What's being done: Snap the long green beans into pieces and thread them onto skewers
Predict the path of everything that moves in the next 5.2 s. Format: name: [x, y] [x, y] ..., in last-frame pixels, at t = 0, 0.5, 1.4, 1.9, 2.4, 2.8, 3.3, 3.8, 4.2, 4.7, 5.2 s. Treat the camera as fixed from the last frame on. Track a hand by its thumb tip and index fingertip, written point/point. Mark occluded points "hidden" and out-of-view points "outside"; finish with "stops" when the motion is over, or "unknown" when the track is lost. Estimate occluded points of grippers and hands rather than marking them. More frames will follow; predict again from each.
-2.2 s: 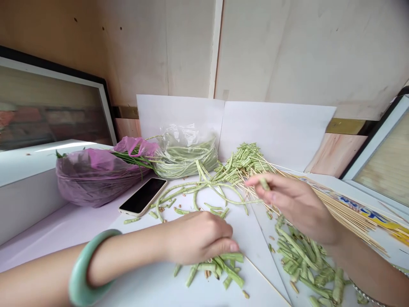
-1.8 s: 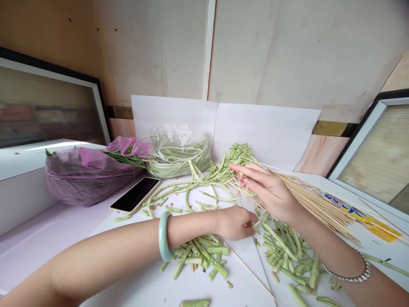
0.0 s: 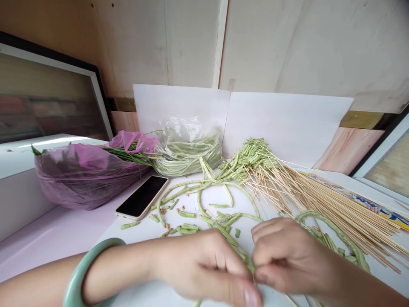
long green bean: [251, 268] [237, 227] [252, 242] [256, 233] [244, 239] [251, 242] [249, 257] [257, 246] [251, 235] [249, 249] [240, 263]
left hand: [264, 286]/[215, 279] [238, 212]/[235, 228] outside [234, 205]/[231, 236] [235, 221]/[236, 240] [254, 242]/[236, 252] outside [226, 206]/[228, 229] [250, 236]/[238, 252] [257, 270]/[232, 268] [264, 270]/[228, 278]
right hand: [249, 268]/[279, 283] [246, 224]/[221, 210] [243, 297]/outside [244, 240]/[259, 250] [246, 239]/[232, 236] [242, 238]/[244, 231] outside [253, 216]/[226, 208] [246, 234]/[236, 232] [247, 245]/[240, 241] [243, 258]/[259, 282]

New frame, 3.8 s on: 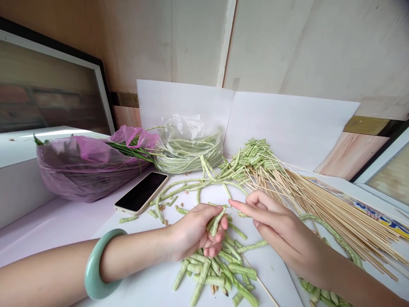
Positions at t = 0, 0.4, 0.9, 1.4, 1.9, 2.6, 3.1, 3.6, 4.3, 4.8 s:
long green bean: [254, 246] [249, 234] [246, 248] [238, 261] [282, 243] [240, 237] [233, 239] [235, 243] [238, 247] [248, 252]
left hand: [225, 205]/[226, 228] [248, 236]/[236, 251] [254, 269]/[228, 266] [261, 270]/[224, 276] unknown
right hand: [252, 216]/[225, 207] [244, 233]/[234, 231] [244, 245]/[238, 240] [240, 257]/[255, 282] [258, 249]/[284, 272] [244, 238]/[226, 230] [235, 241]/[251, 261] unknown

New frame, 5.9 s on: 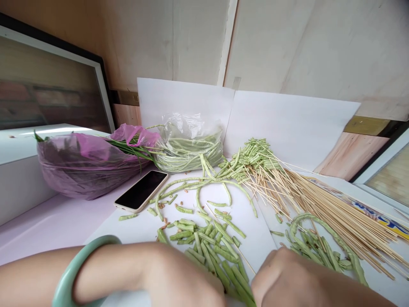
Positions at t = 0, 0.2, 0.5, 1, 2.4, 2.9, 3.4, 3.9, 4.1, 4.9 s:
long green bean: [255, 261] [256, 263] [236, 221] [241, 236] [247, 276] hidden hidden hidden hidden hidden
long green bean: [249, 196] [249, 196] [249, 196] [249, 196] [249, 196] [249, 196] [249, 196] [249, 196] [249, 196] [238, 194]

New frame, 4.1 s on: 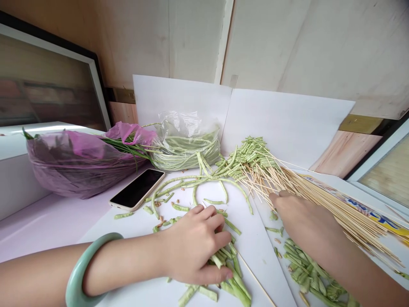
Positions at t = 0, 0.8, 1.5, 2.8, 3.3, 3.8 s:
long green bean: [245, 194] [232, 192] [234, 201] [231, 216] [229, 220] [227, 226]
left hand: [232, 282]/[218, 248] [226, 235]/[227, 228] [231, 232]/[221, 245] [244, 273]/[218, 280] [244, 299]/[208, 284] [247, 306]/[203, 286]
right hand: [302, 220]/[279, 214] [238, 212]/[235, 219] [228, 231]/[232, 244] [237, 268]/[237, 289] [231, 280]/outside [241, 285]/[283, 290]

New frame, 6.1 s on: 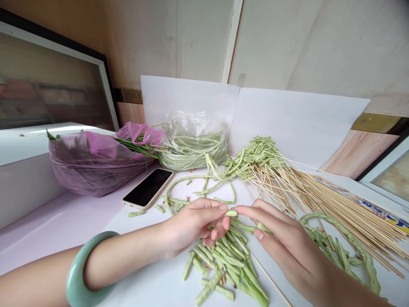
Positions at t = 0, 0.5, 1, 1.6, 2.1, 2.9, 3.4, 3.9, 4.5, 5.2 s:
long green bean: [246, 227] [246, 226] [243, 248] [244, 232] [230, 231] [255, 231] [243, 223] [229, 243] [237, 231] [252, 270]
left hand: [234, 207]/[228, 229] [224, 208]/[230, 222] [249, 237]/[234, 253] [245, 232]/[228, 248] [248, 238]/[229, 252] [237, 213]/[210, 237] [229, 201]/[225, 222] [245, 225]/[232, 249] [242, 216]/[225, 237] [256, 263]/[218, 269]
right hand: [254, 224]/[232, 215] [262, 211]/[264, 224] [232, 257]/[248, 243] [229, 236]/[244, 242] [230, 234]/[252, 256] [247, 236]/[242, 251] [248, 225]/[226, 199] [237, 236]/[237, 224] [237, 228]/[235, 235] [261, 271]/[256, 279]

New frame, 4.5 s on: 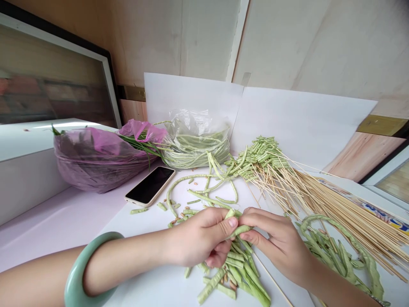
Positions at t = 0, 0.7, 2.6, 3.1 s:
long green bean: [240, 230] [257, 270] hidden [261, 239]
left hand: [247, 216]/[229, 236] [262, 264]/[222, 268] unknown
right hand: [240, 228]/[237, 234] [265, 271]/[260, 279] unknown

